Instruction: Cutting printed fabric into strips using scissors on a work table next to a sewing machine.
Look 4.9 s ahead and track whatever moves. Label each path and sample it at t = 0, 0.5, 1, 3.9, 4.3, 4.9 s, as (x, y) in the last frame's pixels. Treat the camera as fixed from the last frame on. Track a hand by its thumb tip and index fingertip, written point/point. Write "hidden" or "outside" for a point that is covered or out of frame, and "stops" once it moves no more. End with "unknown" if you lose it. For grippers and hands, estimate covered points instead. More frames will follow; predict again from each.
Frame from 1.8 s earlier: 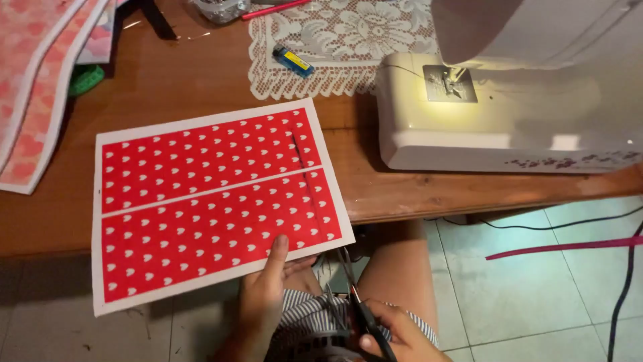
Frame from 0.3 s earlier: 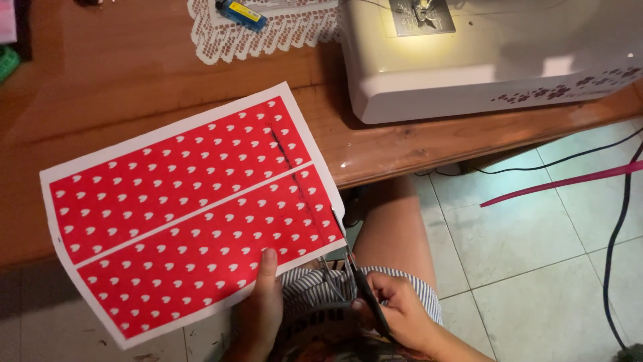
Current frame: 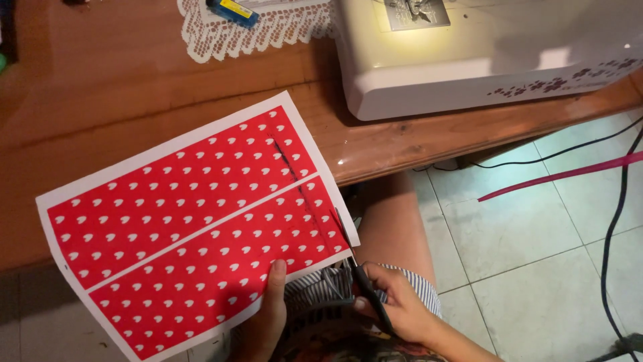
black-handled scissors: (356, 267) (359, 265) (355, 263) (372, 259) (376, 257) (392, 258)
red heart-print fabric: (201, 229) (209, 240) (205, 240) hidden (251, 246) (339, 260)
left hand: (281, 264)/(249, 248) (288, 274)/(254, 251) (285, 276)/(249, 251) unknown
right hand: (354, 301)/(364, 296) (352, 296)/(361, 291) (348, 293)/(375, 296) (353, 274)/(349, 255) (357, 268)/(352, 254) (387, 260)/(402, 267)

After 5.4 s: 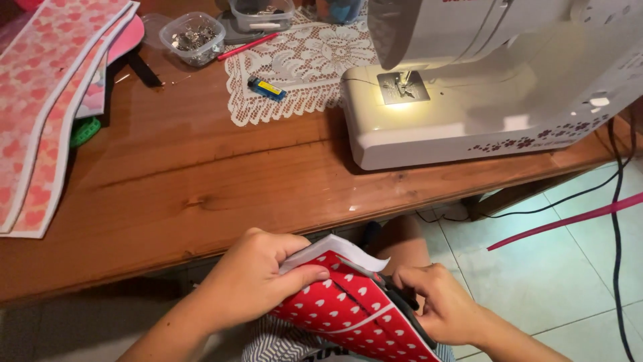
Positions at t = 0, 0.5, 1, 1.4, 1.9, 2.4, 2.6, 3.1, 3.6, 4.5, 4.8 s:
black-handled scissors: (385, 285) (373, 294) (368, 294) (366, 298) (357, 283) (481, 218) (418, 237) (383, 307) (343, 313) stops
red heart-print fabric: (342, 310) (346, 324) (349, 331) (343, 338) (340, 332) (308, 176) (290, 230) (262, 209) (264, 210) (269, 211) (270, 211)
left hand: (325, 272)/(301, 280) (320, 293)/(324, 294) (345, 308)/(352, 299) (346, 316)/(325, 317) (342, 315)/(333, 316) (359, 359)/(380, 341) (343, 335)/(318, 280) (295, 286)/(272, 267) (305, 282)/(278, 262) (310, 290)/(290, 275) (312, 291)/(298, 280)
right hand: (385, 316)/(406, 300) (394, 319)/(405, 304) (390, 318)/(401, 303) (377, 331)/(401, 307) (362, 336)/(371, 320) (399, 227)/(403, 207) (358, 252)/(361, 231) (389, 348)/(368, 319) (342, 351)/(357, 342) (337, 351)/(356, 344) (340, 351)/(358, 349)

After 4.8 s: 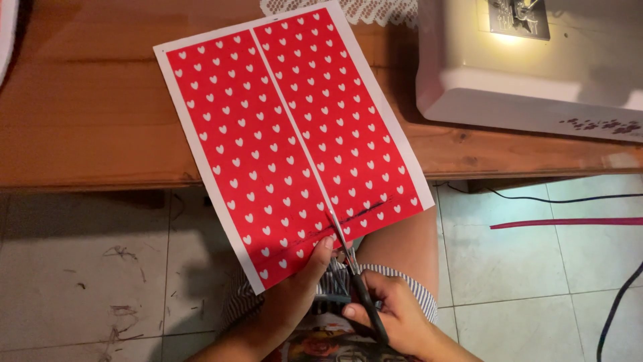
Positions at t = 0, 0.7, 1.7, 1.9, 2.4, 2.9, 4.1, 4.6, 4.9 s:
black-handled scissors: (353, 268) (360, 262) (362, 270) (362, 270) (364, 279) (365, 277) (357, 264) (355, 261) (357, 257)
red heart-print fabric: (293, 138) (304, 140) (308, 162) (307, 163) (306, 166) (306, 175) (316, 191) (318, 191) (324, 195)
left hand: (329, 241)/(312, 226) (278, 242)/(282, 243) (301, 263)/(296, 256) (302, 266)/(298, 258) (302, 266)/(295, 256) (306, 279)/(296, 265) (292, 250)/(285, 241) (274, 228)/(281, 219) (282, 224)/(280, 225)
right hand: (346, 307)/(362, 306) (356, 307)/(384, 311) (351, 306)/(378, 304) (350, 303)/(375, 303) (351, 298)/(380, 307) (350, 293)/(380, 304) (348, 301)/(371, 296) (349, 291)/(380, 293) (347, 290)/(367, 288)

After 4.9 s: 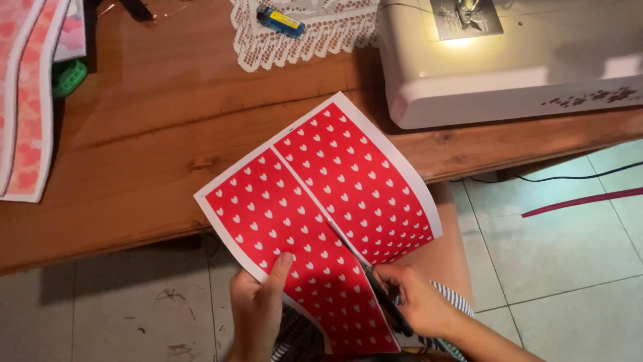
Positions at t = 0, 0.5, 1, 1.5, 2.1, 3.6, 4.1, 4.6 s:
black-handled scissors: (369, 273) (368, 271) (368, 270) (373, 236) (360, 223) (350, 233) stops
red heart-print fabric: (323, 219) (321, 221) (324, 220) (320, 174) (300, 150) (319, 238) (326, 245) (331, 264)
left hand: (287, 254)/(288, 253) (289, 258)/(288, 253) (288, 263)/(291, 253) (261, 219)/(245, 202) (243, 199)/(226, 190) (237, 232)/(333, 167) (247, 242)/(350, 185) (271, 248)/(360, 197)
right hand: (363, 307)/(383, 303) (375, 307)/(392, 302) (382, 298)/(395, 297) (353, 284)/(370, 263) (336, 269)/(359, 257) (338, 277)/(384, 266) (344, 266)/(383, 266) (340, 280)/(377, 265)

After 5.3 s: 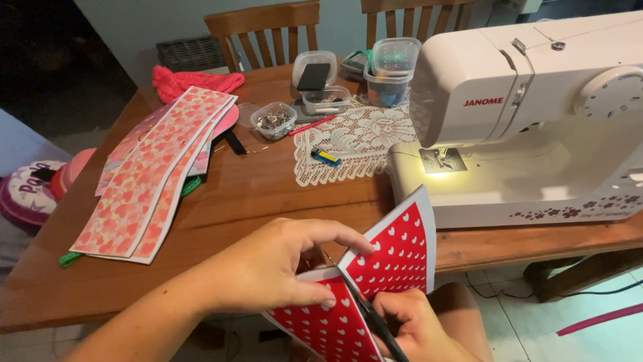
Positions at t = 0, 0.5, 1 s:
black-handled scissors: (362, 302) (381, 294) (321, 223)
red heart-print fabric: (327, 322) (296, 306) (251, 282)
red heart-print fabric strip: hidden (350, 243) (310, 200)
left hand: (324, 299)/(371, 256) (286, 268)/(307, 221) (229, 218)/(223, 171)
right hand: (354, 333)/(392, 331) (366, 317)/(385, 319) (314, 260)/(334, 246)

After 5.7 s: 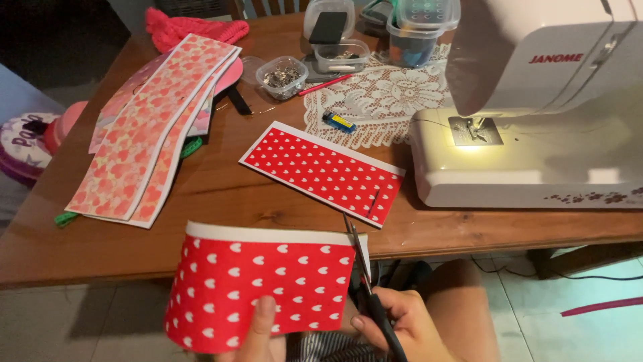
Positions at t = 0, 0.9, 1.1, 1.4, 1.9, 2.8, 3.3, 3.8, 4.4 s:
black-handled scissors: (367, 286) (348, 311) (352, 311) (353, 305) (357, 306) (362, 307) (366, 307) (367, 305) (361, 300)
red heart-print fabric: (263, 287) (206, 230) (202, 227) (200, 221) (219, 235) (249, 248) (267, 255) (281, 260) (274, 276)
left hand: (262, 294)/(202, 269) (238, 270)/(232, 239) (238, 270)/(229, 237) (240, 274)/(229, 238) (258, 291)/(253, 265) (285, 302)/(272, 278) (299, 310)/(284, 285) (309, 320)/(298, 291) (274, 280)/(242, 248)
right hand: (353, 321)/(372, 326) outside/(376, 356) outside/(375, 350) (353, 356)/(389, 345) (351, 344)/(385, 340) (352, 342)/(378, 336) (355, 341)/(373, 336) (353, 338)/(365, 331) (354, 331)/(367, 329)

